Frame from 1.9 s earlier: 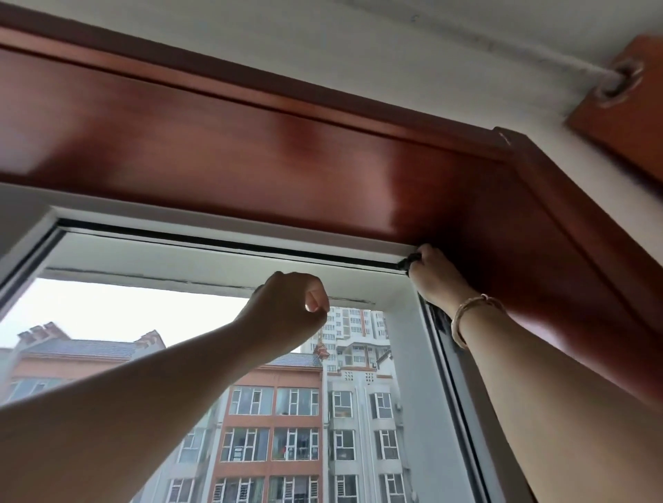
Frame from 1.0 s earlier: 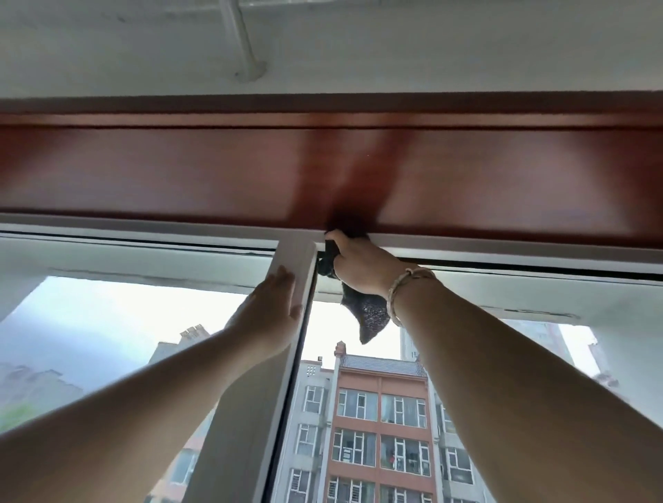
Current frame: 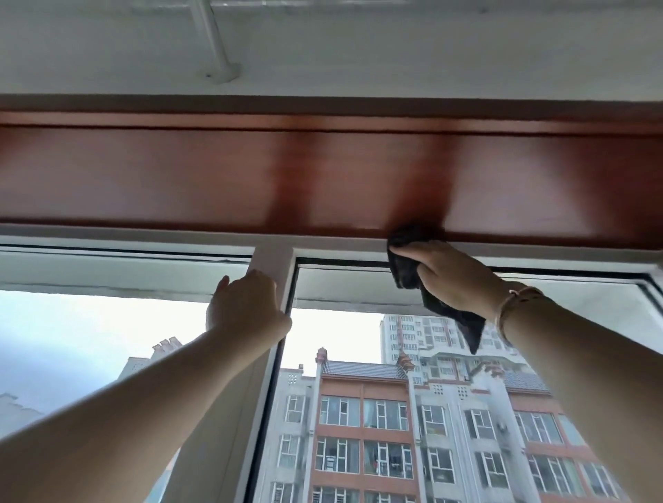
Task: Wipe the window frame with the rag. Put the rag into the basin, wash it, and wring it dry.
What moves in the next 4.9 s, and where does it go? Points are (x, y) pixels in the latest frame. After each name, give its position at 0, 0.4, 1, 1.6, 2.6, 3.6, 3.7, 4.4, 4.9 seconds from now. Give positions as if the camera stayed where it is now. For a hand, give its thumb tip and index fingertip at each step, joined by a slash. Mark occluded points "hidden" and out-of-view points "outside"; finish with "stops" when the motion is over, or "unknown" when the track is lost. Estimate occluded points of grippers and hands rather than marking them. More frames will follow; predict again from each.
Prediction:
black cloth rag: (423, 278) (385, 277) (313, 290) (278, 411) outside hidden hidden hidden hidden
left hand: (271, 316)/(272, 297) (276, 307)/(269, 275) (259, 306)/(268, 277) (166, 379)/(199, 330) outside unknown
right hand: (424, 262)/(389, 245) (385, 261)/(360, 246) (293, 260)/(268, 238) (253, 381)/(215, 355) outside unknown

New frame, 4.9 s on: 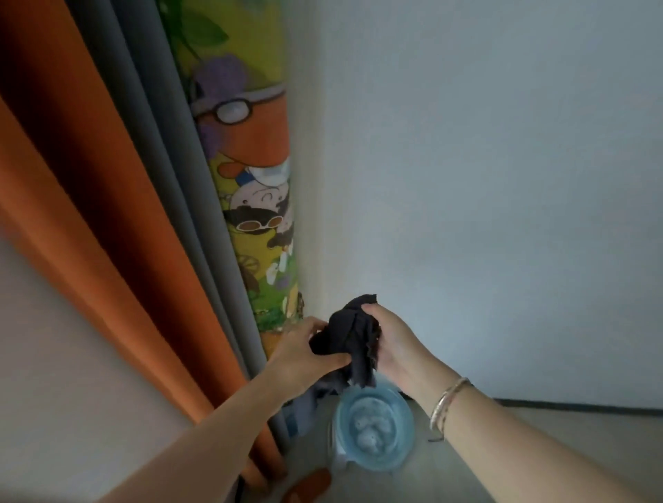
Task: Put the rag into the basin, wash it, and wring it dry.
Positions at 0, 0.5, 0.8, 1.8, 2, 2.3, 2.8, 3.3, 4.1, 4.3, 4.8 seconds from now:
black cloth rag: (347, 345) (392, 371) (374, 377) (369, 427) (371, 430) (376, 440) (376, 440) (371, 425) (369, 424) (369, 425) (374, 423)
left hand: (356, 359)/(336, 326) (378, 370)/(388, 368) (360, 377)/(369, 380) (360, 419)/(364, 418) (367, 420)/(371, 419) (380, 413)/(379, 410) (377, 431)/(379, 428) (369, 428)/(363, 423) (365, 419)/(356, 419) (362, 415)/(364, 418) (367, 420)/(357, 417)
right hand: (361, 308)/(346, 315) (394, 353)/(387, 357) (376, 357)/(372, 365) (380, 422)/(378, 422) (382, 422)/(375, 422) (384, 409)/(380, 407) (394, 425)/(390, 424) (379, 418)/(374, 412) (374, 418)/(374, 417) (367, 412)/(370, 420) (379, 410)/(381, 407)

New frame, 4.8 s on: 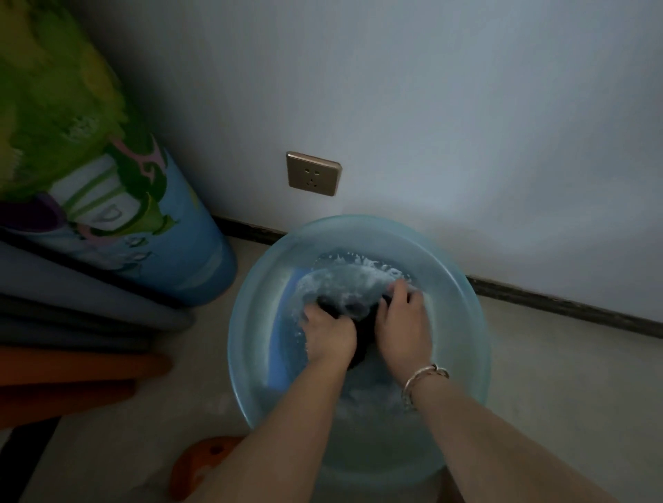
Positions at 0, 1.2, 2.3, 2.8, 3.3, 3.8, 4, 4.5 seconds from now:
black cloth rag: (360, 328) (337, 325) (335, 325) (354, 335) (334, 337) (356, 340) (365, 330) (378, 315)
left hand: (342, 315)/(319, 302) (335, 308)/(331, 306) (329, 306)/(330, 309) (346, 294)/(347, 311) (333, 301)/(346, 311) (338, 312)/(332, 317) (346, 345)/(350, 291) (362, 325)/(364, 309)
right hand: (383, 297)/(391, 291) (342, 302)/(342, 318) (335, 300)/(331, 322) (363, 284)/(370, 302) (331, 305)/(321, 323) (365, 288)/(374, 304) (381, 315)/(392, 304) (397, 301)/(397, 306)

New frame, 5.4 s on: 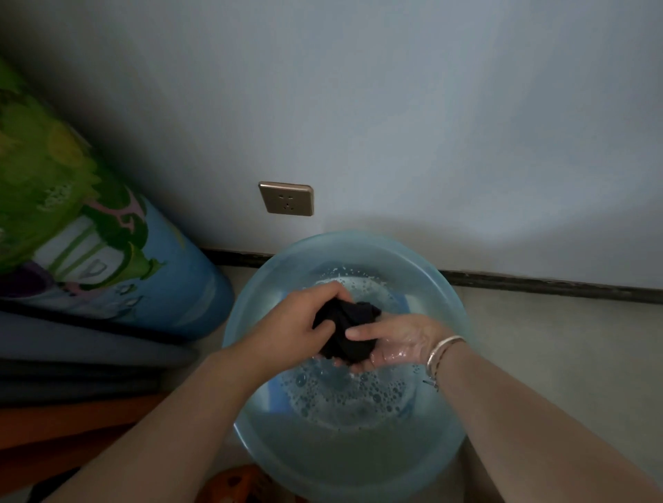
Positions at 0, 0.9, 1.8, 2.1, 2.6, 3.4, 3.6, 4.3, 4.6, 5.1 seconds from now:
black cloth rag: (347, 330) (346, 323) (355, 319) (344, 334) (346, 329) (344, 315) (342, 307) (347, 329) (331, 319) (345, 332)
left hand: (329, 320)/(353, 307) (321, 310)/(340, 293) (327, 344)/(354, 281) (309, 321)/(330, 312) (354, 362)/(345, 351) (342, 342)/(339, 331) (360, 340)/(351, 307) (318, 332)/(341, 306) (312, 314)/(314, 316) (366, 368)/(349, 355)
right hand: (347, 338)/(322, 328) (324, 346)/(322, 337) (352, 341)/(350, 336) (341, 349)/(344, 351) (355, 329)/(354, 327) (358, 325)/(366, 299) (352, 330)/(336, 299) (331, 293)/(315, 334) (320, 349)/(330, 347) (350, 323)/(348, 325)

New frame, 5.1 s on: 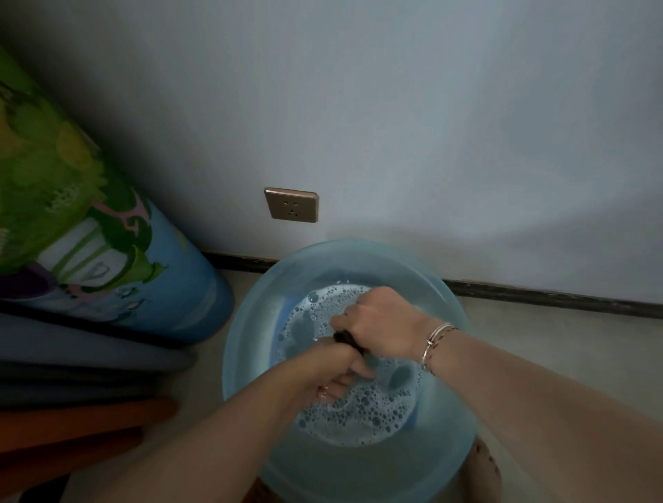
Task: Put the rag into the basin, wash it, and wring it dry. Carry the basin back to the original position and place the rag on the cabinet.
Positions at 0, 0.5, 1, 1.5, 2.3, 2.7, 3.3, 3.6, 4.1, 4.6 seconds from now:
black cloth rag: (349, 341) (354, 331) (421, 304) (422, 311) (582, 256) outside hidden hidden hidden hidden
translucent blue plastic basin: (349, 373) (349, 373) (349, 373) (349, 366) (473, 369) hidden hidden hidden hidden hidden
left hand: (369, 378)/(353, 365) (331, 350)/(330, 338) (244, 375)/(226, 321) (246, 332)/(241, 324) (318, 342)/(322, 244) (657, 313)/outside unknown
right hand: (354, 332)/(352, 334) (369, 333)/(367, 318) (422, 324)/(435, 297) (431, 318)/(428, 305) (612, 287)/(587, 264) outside unknown

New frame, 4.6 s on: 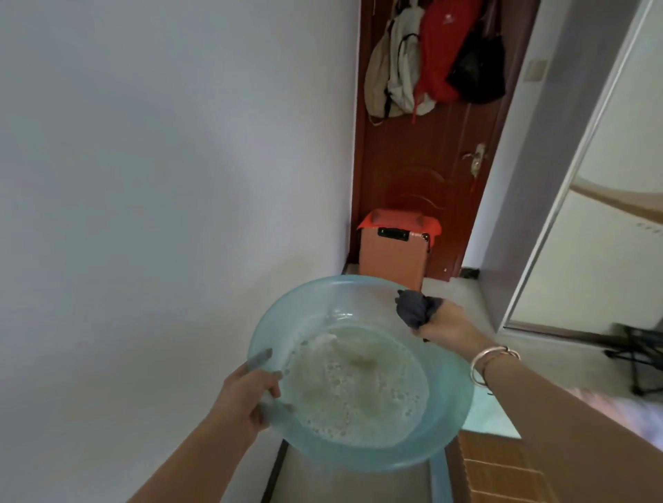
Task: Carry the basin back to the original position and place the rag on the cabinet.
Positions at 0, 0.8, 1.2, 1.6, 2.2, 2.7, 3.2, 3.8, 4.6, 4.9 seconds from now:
black cloth rag: (419, 304) (487, 219) (521, 209) (579, 212) outside outside outside outside outside outside
translucent blue plastic basin: (360, 373) (443, 236) (474, 218) (525, 213) outside outside outside outside outside outside
left hand: (277, 394)/(283, 353) (396, 231)/(403, 223) (440, 212)/(439, 208) (492, 204)/(500, 201) (639, 208)/(649, 208) outside outside outside outside outside

